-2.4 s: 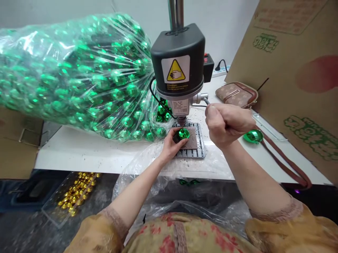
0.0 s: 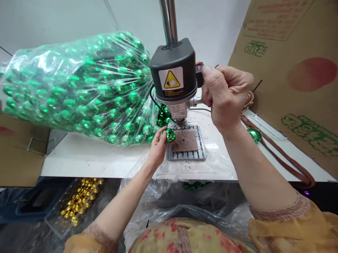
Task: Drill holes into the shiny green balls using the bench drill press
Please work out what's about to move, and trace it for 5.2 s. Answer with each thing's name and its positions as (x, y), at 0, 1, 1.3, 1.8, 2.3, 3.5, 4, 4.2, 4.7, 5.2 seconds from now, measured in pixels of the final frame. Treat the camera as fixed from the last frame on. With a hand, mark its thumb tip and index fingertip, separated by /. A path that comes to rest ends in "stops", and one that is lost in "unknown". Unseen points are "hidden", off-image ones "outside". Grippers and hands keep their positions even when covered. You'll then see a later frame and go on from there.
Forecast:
shiny green ball: (170, 136) (178, 134) (180, 134) (184, 136) (184, 136) (184, 136) (184, 137) (181, 143) (189, 194) hidden
left hand: (165, 131)/(167, 127) (181, 137)/(175, 128) (185, 139)/(178, 129) (188, 140)/(181, 131) (189, 140)/(182, 132) (190, 140)/(182, 132) (189, 139)/(181, 132) (187, 147)/(180, 140) (181, 168)/(189, 165) (174, 117)/(172, 115)
right hand: (199, 63)/(210, 99) (204, 60)/(210, 96) (203, 62)/(211, 98) (205, 65)/(211, 98) (203, 85)/(211, 116) (204, 107)/(216, 127) (200, 80)/(211, 109) (195, 60)/(211, 94) (200, 59)/(211, 94) (199, 62)/(213, 96)

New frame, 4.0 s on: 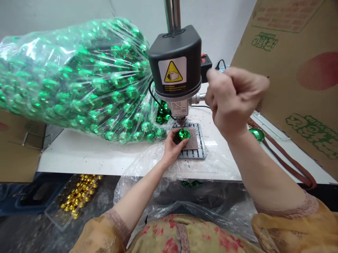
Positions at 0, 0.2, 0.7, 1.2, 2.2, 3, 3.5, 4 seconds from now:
shiny green ball: (183, 135) (180, 141) (187, 194) hidden hidden hidden hidden hidden
shiny green ball: hidden hidden hidden hidden (170, 132) (176, 133) (180, 133) (183, 134)
left hand: (189, 137)/(181, 130) (186, 146)/(180, 138) (180, 167)/(188, 164) (173, 114)/(172, 112) (167, 128)/(168, 127) (180, 133)/(175, 127) (183, 133)/(179, 126) (188, 139)/(181, 128)
right hand: (206, 73)/(216, 107) (201, 49)/(217, 91) (208, 48)/(217, 91) (207, 51)/(219, 93) (210, 47)/(217, 94) (212, 39)/(216, 94) (207, 36)/(215, 94) (205, 41)/(216, 94)

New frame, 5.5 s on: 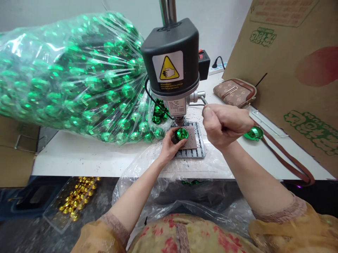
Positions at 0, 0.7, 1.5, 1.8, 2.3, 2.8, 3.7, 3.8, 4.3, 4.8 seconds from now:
shiny green ball: (181, 134) (178, 137) (186, 195) hidden hidden hidden hidden hidden hidden hidden
shiny green ball: hidden hidden hidden hidden (158, 115) (167, 136) (171, 134) (171, 134) (175, 132) (179, 133)
drill press feed lever: (205, 102) (203, 95) (205, 96) (204, 94) (205, 92) (205, 96) (209, 95) (210, 94) stops
left hand: (187, 138)/(180, 128) (184, 140)/(175, 133) (184, 184)/(192, 178) (161, 117)/(165, 112) (163, 124)/(164, 116) (162, 130)/(168, 130) (170, 130)/(168, 128) (170, 131)/(168, 128) (178, 133)/(173, 125) (183, 137)/(175, 123)
right hand: (204, 110)/(224, 132) (201, 43)/(214, 90) (202, 39)/(215, 91) (206, 43)/(215, 89) (205, 41)/(213, 90) (212, 41)/(217, 89) (216, 46)/(215, 89) (217, 42)/(215, 89) (214, 42)/(214, 90) (207, 42)/(215, 90)

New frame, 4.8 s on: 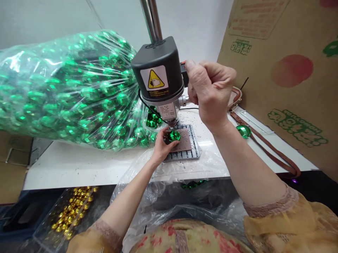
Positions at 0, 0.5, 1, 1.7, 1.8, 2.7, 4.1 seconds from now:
right hand: (181, 61)/(195, 96) (182, 67)/(195, 103) (189, 89)/(202, 117) (190, 104)/(206, 123) (191, 106)/(204, 124) (185, 77)/(196, 106) (185, 60)/(197, 93)

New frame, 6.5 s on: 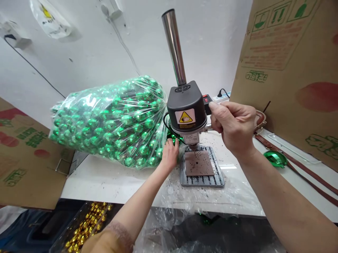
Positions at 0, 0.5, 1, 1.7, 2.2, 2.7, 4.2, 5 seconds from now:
shiny green ball: (173, 140) (179, 155) (184, 158) (190, 156) (196, 157) (197, 159) (197, 159) (193, 160)
left hand: (173, 147)/(175, 139) (174, 150)/(176, 147) (183, 155)/(179, 150) (193, 158)/(186, 151) (200, 163)/(192, 152) (202, 163)/(195, 153) (203, 164)/(196, 154) (199, 164)/(191, 156)
right hand: (208, 101)/(220, 129) (208, 102)/(220, 128) (208, 101)/(220, 127) (209, 101)/(220, 127) (208, 100)/(223, 125) (207, 102)/(222, 127) (216, 136)/(232, 155) (206, 104)/(221, 128)

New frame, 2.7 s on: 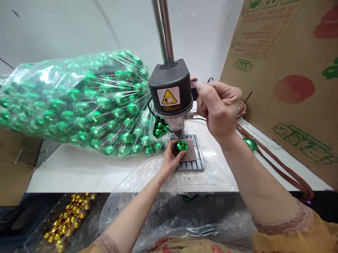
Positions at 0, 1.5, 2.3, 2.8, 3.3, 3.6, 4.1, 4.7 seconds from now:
shiny green ball: (181, 147) (181, 147) (177, 148) (186, 206) hidden hidden hidden hidden
shiny green ball: hidden hidden hidden hidden hidden (160, 129) (173, 146) (177, 145)
left hand: (186, 150)/(179, 142) (186, 151)/(180, 142) (182, 151)/(176, 144) (190, 216)/(194, 202) (160, 135)/(161, 129) (163, 136)/(164, 128) (169, 141)/(169, 139) (180, 146)/(174, 139)
right hand: (193, 81)/(206, 111) (200, 122)/(213, 141) (191, 84)/(206, 113) (196, 84)/(205, 112) (193, 85)/(205, 114) (192, 83)/(203, 114) (195, 82)/(205, 112) (197, 85)/(206, 113)

